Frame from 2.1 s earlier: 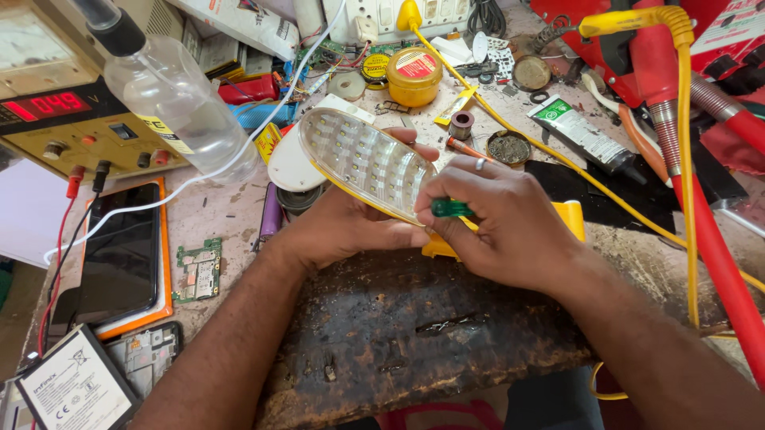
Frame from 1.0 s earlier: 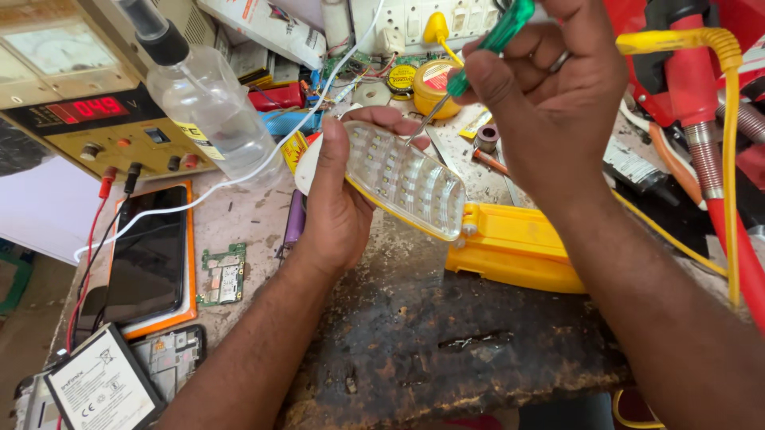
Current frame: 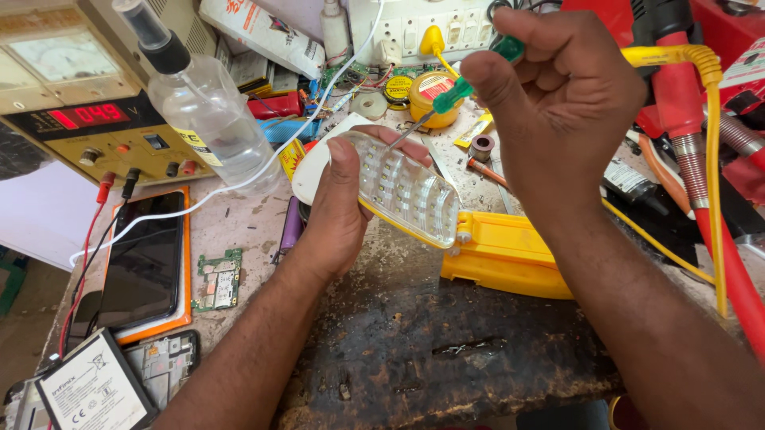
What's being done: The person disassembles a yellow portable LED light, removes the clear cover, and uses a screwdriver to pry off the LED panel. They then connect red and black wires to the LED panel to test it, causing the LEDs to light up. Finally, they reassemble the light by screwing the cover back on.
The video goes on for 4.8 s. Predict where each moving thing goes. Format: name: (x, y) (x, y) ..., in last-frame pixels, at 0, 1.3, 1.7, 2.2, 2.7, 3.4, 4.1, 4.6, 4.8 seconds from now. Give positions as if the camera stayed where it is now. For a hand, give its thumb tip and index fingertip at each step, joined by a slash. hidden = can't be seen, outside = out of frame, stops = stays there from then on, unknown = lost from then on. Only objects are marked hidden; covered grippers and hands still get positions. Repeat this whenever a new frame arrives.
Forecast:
yellow folding LED lamp: (466, 235) (464, 228) (464, 228) (461, 229) (460, 232) (447, 225) (445, 222) (441, 217) (441, 216)
green-handled screwdriver: (454, 93) (447, 84) (445, 81) (433, 83) (427, 80) (452, 49) (422, 127) (456, 74) (444, 89)
clear plastic lamp cover: (402, 189) (399, 184) (397, 183) (395, 183) (393, 184) (385, 183) (383, 180) stops
silver LED reflector plate: (403, 191) (401, 185) (399, 185) (397, 185) (395, 186) (386, 184) (384, 181) stops
left hand: (329, 140)/(394, 138) (332, 159)/(389, 136) (331, 158)/(388, 136) (328, 169)/(382, 138) (326, 170)/(381, 139) (318, 157)/(377, 136) (321, 148)/(370, 132) (303, 133)/(369, 114) (309, 140)/(374, 117)
right hand: (470, 64)/(503, 37) (493, 39)/(484, 28) (487, 41)/(478, 22) (459, 46)/(461, 53) (465, 49)/(462, 28) (447, 48)/outside (383, 152)/(382, 134) (479, 50)/outside (457, 74)/outside

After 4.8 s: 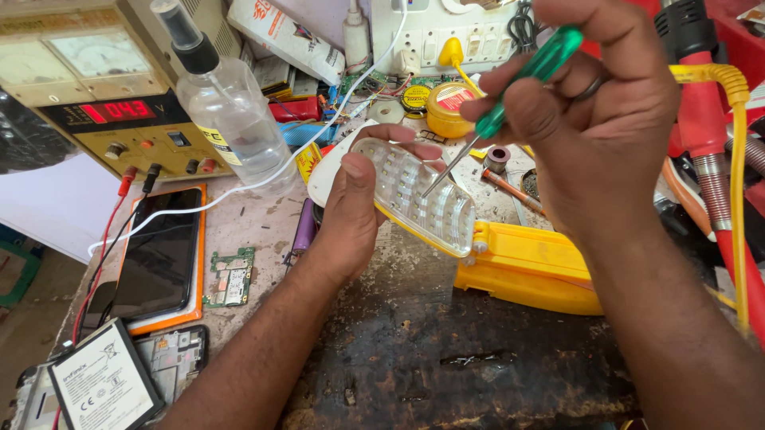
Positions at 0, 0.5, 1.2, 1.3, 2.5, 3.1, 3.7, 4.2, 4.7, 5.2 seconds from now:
green-handled screwdriver: (498, 113) (457, 136) (452, 140) (454, 145) (453, 140) (449, 134) (449, 135) (459, 130) stops
left hand: (349, 160)/(410, 136) (332, 159)/(405, 144) (336, 153)/(404, 143) (343, 151)/(401, 146) (340, 145)/(403, 142) (339, 147)/(402, 139) (348, 146)/(401, 139) (397, 185)/(407, 141) (385, 211)/(407, 142) (384, 200)/(405, 135)
right hand: (518, 100)/(550, 12) (471, 127)/(499, 73) (495, 116)/(493, 60) (507, 98)/(491, 77) (497, 122)/(495, 69) (494, 107)/(489, 65) (501, 108)/(500, 69) (534, 99)/(523, 40) (526, 95)/(521, 64) (498, 103)/(504, 46)

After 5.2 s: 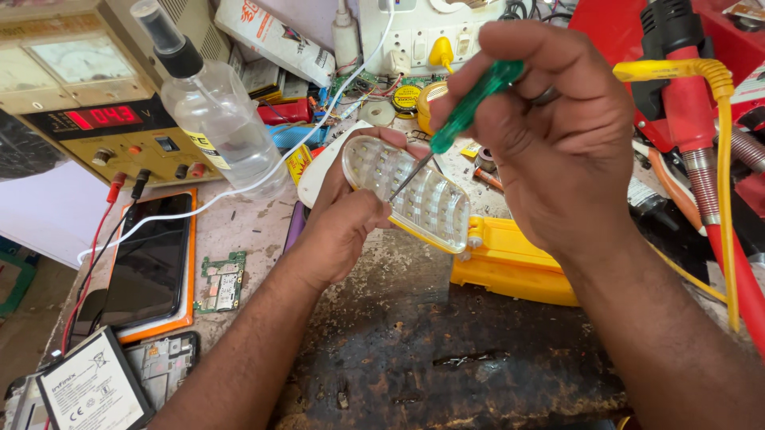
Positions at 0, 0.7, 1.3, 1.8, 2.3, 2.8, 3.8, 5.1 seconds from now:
green-handled screwdriver: (449, 133) (444, 183) (503, 171) (498, 72) (437, 104) (428, 92) (403, 89) (392, 76)
left hand: (376, 207)/(396, 139) (373, 206)/(390, 138) (338, 138)/(396, 137) (378, 193)/(393, 130) (383, 194)/(395, 136) (399, 194)/(396, 145) (389, 188)/(388, 144) (387, 188)/(385, 146)
right hand: (489, 107)/(494, 47) (399, 204)/(397, 194) (489, 201)/(489, 187) (543, 57)/(547, 10) (469, 91)/(488, 26) (447, 65)/(474, 2) (433, 56)/(448, 4) (453, 14)/outside

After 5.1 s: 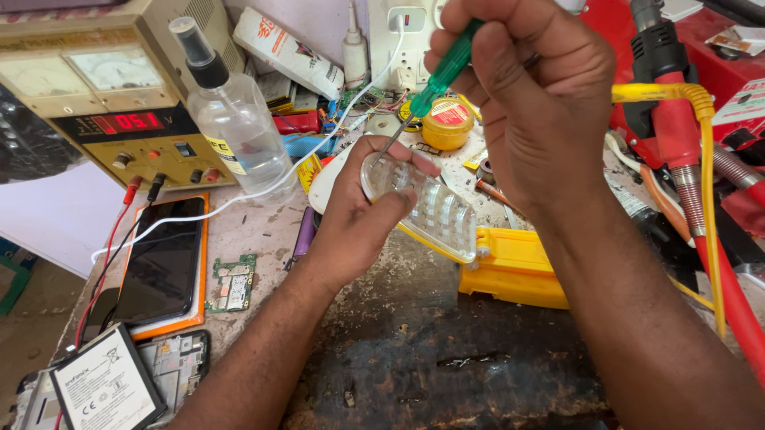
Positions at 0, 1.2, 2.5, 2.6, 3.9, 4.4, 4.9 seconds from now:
green-handled screwdriver: (428, 96) (441, 94) (490, 93) (464, 100) (498, 147) (489, 193) (504, 183)
clear plastic lamp cover: (423, 207) (426, 203) (423, 199) (423, 199) (422, 200) (422, 197) (433, 169)
left hand: (407, 196)/(407, 157) (413, 187)/(392, 141) (378, 152)/(381, 155) (379, 151)/(381, 156) (420, 187)/(390, 127) (439, 248)/(434, 163) (438, 260)/(440, 187)
right hand: (486, 45)/(470, 20) (471, 61)/(478, 32) (483, 88)/(457, 52) (458, 116)/(428, 84) (471, 158)/(484, 154) (473, 277)/(449, 174) (473, 255)/(467, 163)

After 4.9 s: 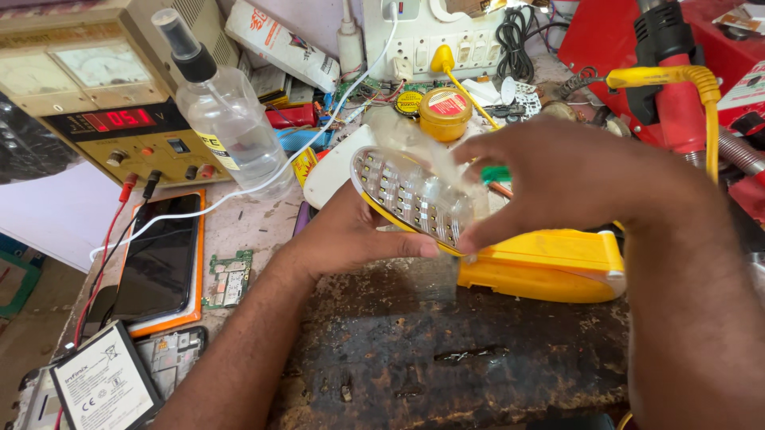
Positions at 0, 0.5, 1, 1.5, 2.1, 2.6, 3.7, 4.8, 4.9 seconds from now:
green-handled screwdriver: (497, 174) (515, 150) (447, 162) (442, 164) (472, 71) (452, 91) (464, 92) (493, 69) (487, 129)
clear plastic lamp cover: (424, 161) (474, 163) hidden hidden (478, 162) stops
silver LED reflector plate: (414, 201) (420, 196) (417, 189) (416, 188) (426, 199) (427, 198) (426, 198) (438, 184) (441, 182)
left hand: (429, 256)/(432, 180) (439, 249)/(431, 155) (427, 248)/(427, 164) (431, 243)/(428, 167) (415, 226)/(402, 124) (402, 217)/(403, 130) (399, 217)/(397, 124) (401, 183)/(397, 154) (403, 176)/(399, 153)
right hand: (465, 249)/(459, 155) (487, 206)/(498, 138) (408, 231)/(384, 140) (400, 225)/(373, 157) (517, 32)/(509, 15) (473, 53)/(478, 37) (447, 87)/(472, 20) (465, 86)/(447, 45) (462, 161)/(439, 128)

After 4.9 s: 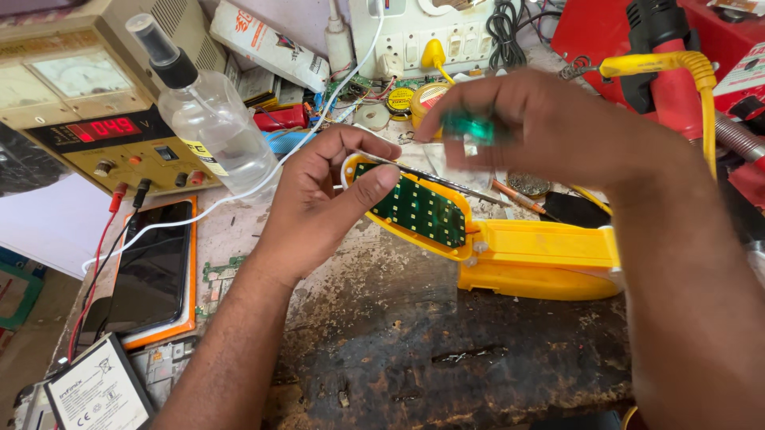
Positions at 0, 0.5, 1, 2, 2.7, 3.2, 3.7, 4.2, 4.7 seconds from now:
green-handled screwdriver: (476, 128) (518, 102) (506, 126) (483, 178) (517, 129) (527, 192) stops
silver LED reflector plate: (433, 183) (478, 131) (480, 180) (477, 190) stops
red and black test wires: (85, 301) (85, 301) (85, 301) (85, 301) (85, 301) (85, 301) (85, 301) (42, 336) outside
left hand: (392, 179)/(387, 155) (401, 189)/(389, 134) (405, 229)/(394, 132) (380, 203)/(375, 153) (380, 188)/(379, 147) (247, 101)/(256, 118) (233, 117)/(256, 154) (258, 125)/(278, 178) (346, 179)/(341, 210)
right hand: (451, 162)/(427, 128) (490, 129)/(491, 91) (482, 150)/(486, 129) (485, 259)/(471, 196) (514, 155)/(509, 135) (516, 144)/(531, 101) outside outside outside

